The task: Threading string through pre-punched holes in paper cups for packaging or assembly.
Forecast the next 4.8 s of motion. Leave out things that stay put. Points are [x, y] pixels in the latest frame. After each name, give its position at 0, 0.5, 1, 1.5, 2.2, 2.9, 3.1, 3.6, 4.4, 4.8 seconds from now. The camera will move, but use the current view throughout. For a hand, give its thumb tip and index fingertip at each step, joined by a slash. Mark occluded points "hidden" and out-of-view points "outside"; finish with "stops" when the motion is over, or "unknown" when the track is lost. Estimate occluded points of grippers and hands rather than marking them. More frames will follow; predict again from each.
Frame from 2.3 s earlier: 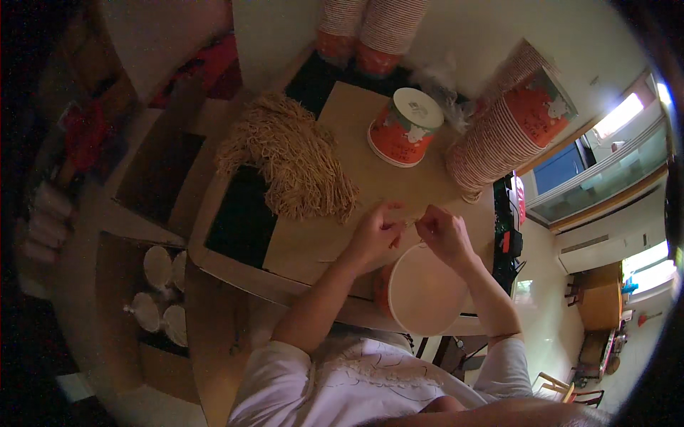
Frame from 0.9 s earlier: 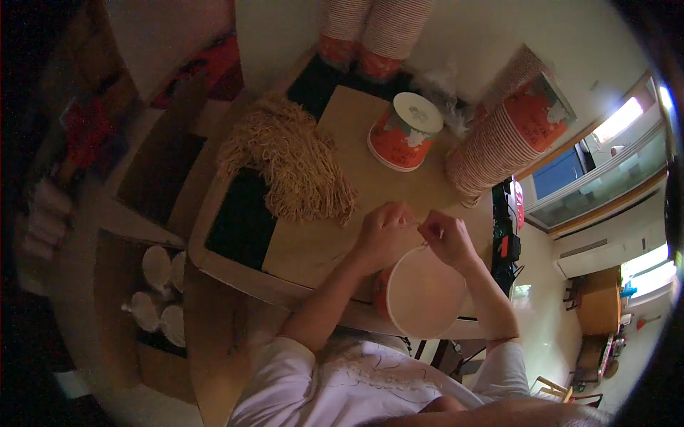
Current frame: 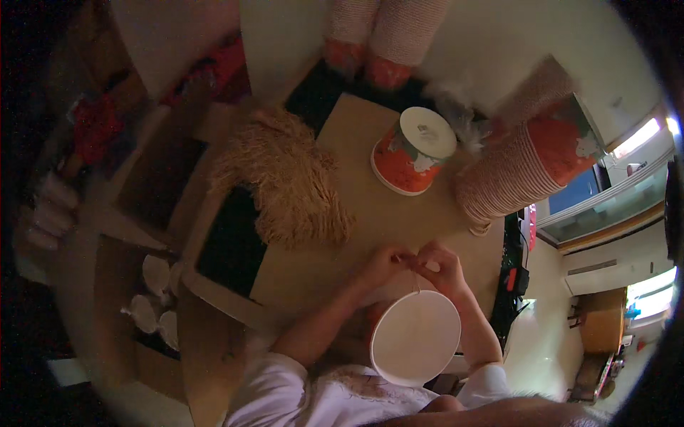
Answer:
orange printed paper cup: [414, 335] [412, 339] [412, 333] [411, 334] [410, 338] [413, 336] [412, 337] [410, 322] [418, 311] [418, 311]
tan twine string: [416, 278] [417, 284] [411, 284] [412, 289] [410, 294] [413, 289] [415, 292] [431, 278] [414, 313] [403, 320]
left hand: [412, 265]/[412, 264] [408, 269]/[412, 268] [403, 259]/[402, 259] [394, 261]/[396, 252] [408, 294]/[407, 293] [410, 286]/[405, 284] [413, 285]/[407, 283] [415, 271]/[413, 267] [435, 354]/[445, 347] [417, 356]/[431, 350]
right hand: [414, 268]/[418, 263] [415, 272]/[421, 268] [415, 290]/[417, 286] [420, 299]/[417, 294] [421, 302]/[418, 295] [420, 299]/[420, 295] [423, 302]/[423, 298] [444, 298]/[449, 293] [447, 323]/[439, 323] [427, 321]/[420, 323]

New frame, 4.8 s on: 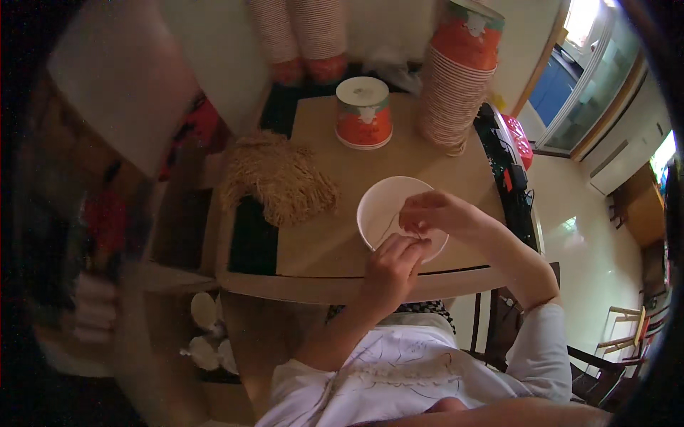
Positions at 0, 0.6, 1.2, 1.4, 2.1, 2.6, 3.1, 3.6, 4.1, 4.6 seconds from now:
orange printed paper cup: [401, 219] [401, 219] [404, 230] [404, 231] [408, 227] [410, 227] [419, 221] [431, 213] [426, 220] [430, 227]
tan twine string: [389, 226] [423, 200] hidden hidden hidden hidden hidden [379, 234] [391, 216] hidden
left hand: [421, 259]/[429, 246] [427, 295]/[440, 280] [365, 223]/[359, 212] [356, 219]/[360, 210] [361, 224]/[364, 207] [360, 221]/[365, 208] [370, 219]/[369, 216] [379, 212]/[383, 212] [374, 208]/[377, 207] [392, 179]/[388, 176]
right hand: [410, 218]/[407, 225] [404, 127]/[402, 137] [381, 214]/[379, 221] [376, 213]/[371, 219] [375, 217]/[372, 218] [376, 216]/[373, 217] [383, 219]/[381, 220] [385, 271]/[370, 259] [405, 194]/[392, 185] [428, 182]/[427, 179]

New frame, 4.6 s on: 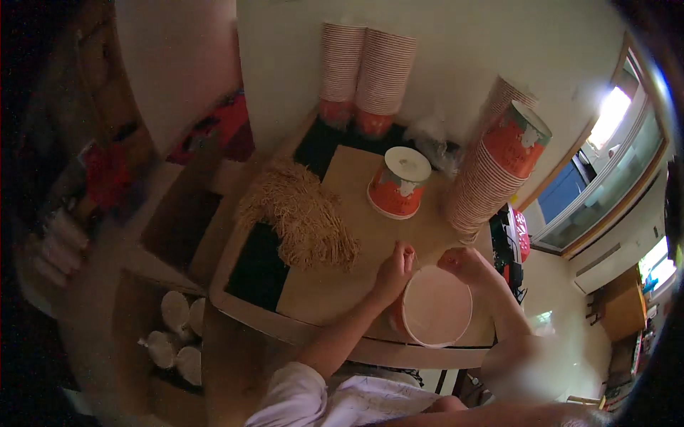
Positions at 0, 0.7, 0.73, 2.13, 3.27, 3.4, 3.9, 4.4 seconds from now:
left hand: [413, 255]/[410, 250] [423, 264]/[423, 266] [423, 264]/[423, 267] [412, 267]/[409, 268] [414, 280]/[414, 274] [415, 280]/[414, 275] [408, 269]/[411, 272] [405, 264]/[411, 270]
right hand: [445, 266]/[443, 263] [427, 257]/[428, 258] [427, 257]/[428, 258] [421, 261]/[422, 263] [423, 260]/[424, 259] [423, 264]/[422, 264] stops

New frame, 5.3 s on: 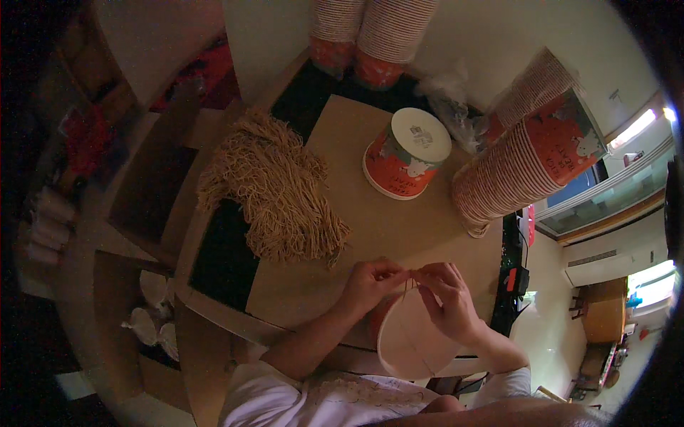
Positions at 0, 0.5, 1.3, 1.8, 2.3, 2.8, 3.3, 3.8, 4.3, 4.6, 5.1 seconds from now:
tan twine string: [406, 304] [406, 304] [407, 299] [403, 281] [402, 278] [408, 290] [404, 295] [404, 295] [398, 282] [396, 285] [405, 287]
left hand: [405, 277]/[404, 275] [402, 277]/[401, 273] [402, 277]/[402, 267] [393, 275]/[393, 268] [389, 273]/[390, 263] [404, 282]/[403, 274] [396, 281]/[395, 273] [397, 279]/[397, 272] [390, 279]/[389, 274] [391, 278]/[391, 271] [385, 267]/[384, 261]
right hand: [427, 288]/[417, 276] [426, 273]/[419, 266] [415, 274]/[416, 271] [417, 271]/[413, 269] [410, 283]/[412, 280] [413, 279]/[413, 278] [409, 280]/[408, 279] [411, 279]/[410, 278] [405, 282]/[407, 279] [404, 279]/[404, 275] [404, 274]/[406, 272]

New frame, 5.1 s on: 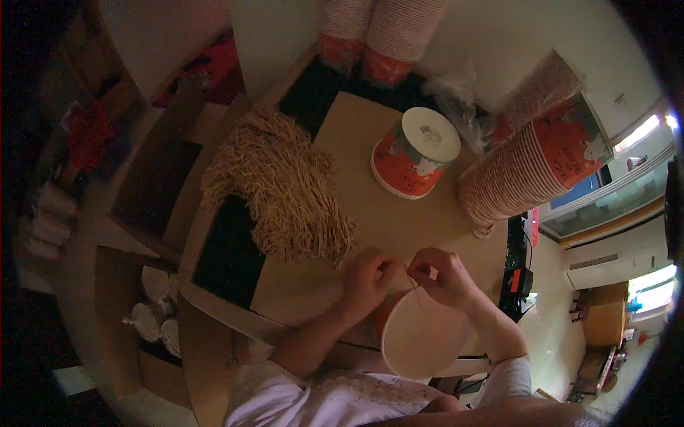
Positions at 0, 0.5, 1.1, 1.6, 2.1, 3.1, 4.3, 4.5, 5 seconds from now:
orange printed paper cup: [421, 329] [420, 327] [416, 327] [408, 331] [411, 336] [413, 336] [406, 336] [404, 340] [404, 330]
tan twine string: [414, 286] [412, 277] [407, 309] [408, 277] [388, 303] [391, 313] [392, 312] [390, 313] [374, 271]
left hand: [393, 266]/[392, 260] [404, 272]/[404, 274] [401, 271]/[401, 269] [400, 277]/[399, 267] [407, 279]/[409, 282] [408, 284]/[409, 284] [406, 285]/[402, 285] [408, 284]/[403, 286] [367, 269]/[366, 268]
right hand: [413, 274]/[415, 272] [419, 269]/[416, 267] [413, 269]/[413, 268] [422, 282]/[421, 278] [421, 288]/[418, 278] [422, 296]/[423, 284] [428, 295]/[427, 290] [431, 299]/[430, 296] [444, 305]/[440, 284]

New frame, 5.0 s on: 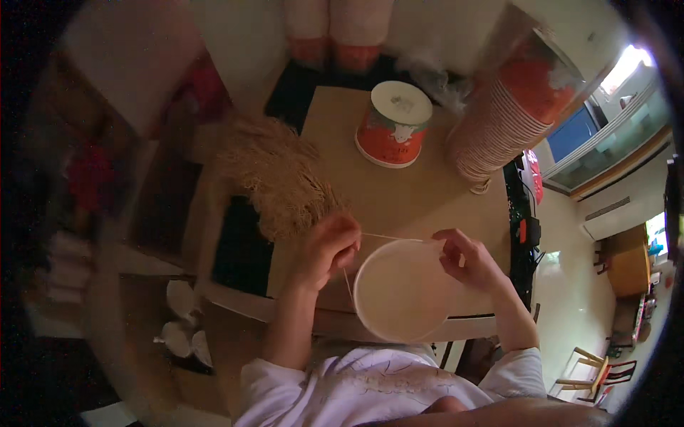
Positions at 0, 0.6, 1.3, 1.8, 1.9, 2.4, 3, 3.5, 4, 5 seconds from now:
orange printed paper cup: [406, 290] [402, 276] [416, 280] [417, 304] [420, 293] [443, 273] [471, 234] [583, 44] [545, 63] [536, 72]
tan twine string: [363, 235] [389, 235] [423, 235] [437, 261] [425, 252] hidden hidden hidden [529, 90] hidden
left hand: [356, 233]/[356, 233] [380, 250]/[373, 222] [389, 249]/[397, 239] [375, 263]/[384, 249] [374, 266]/[385, 252] [417, 299]/[446, 296] [431, 285]/[465, 289] [401, 251]/[413, 236] [398, 245]/[406, 230] [398, 208]/[396, 194]
right hand: [444, 260]/[435, 239] [445, 255]/[440, 244] [468, 243]/[464, 235] [470, 306]/[473, 299] [471, 300]/[474, 292] [463, 271]/[464, 203] [531, 245]/[529, 201] [624, 71]/[619, 40] [587, 72]/[580, 48] [539, 91]/[536, 68]

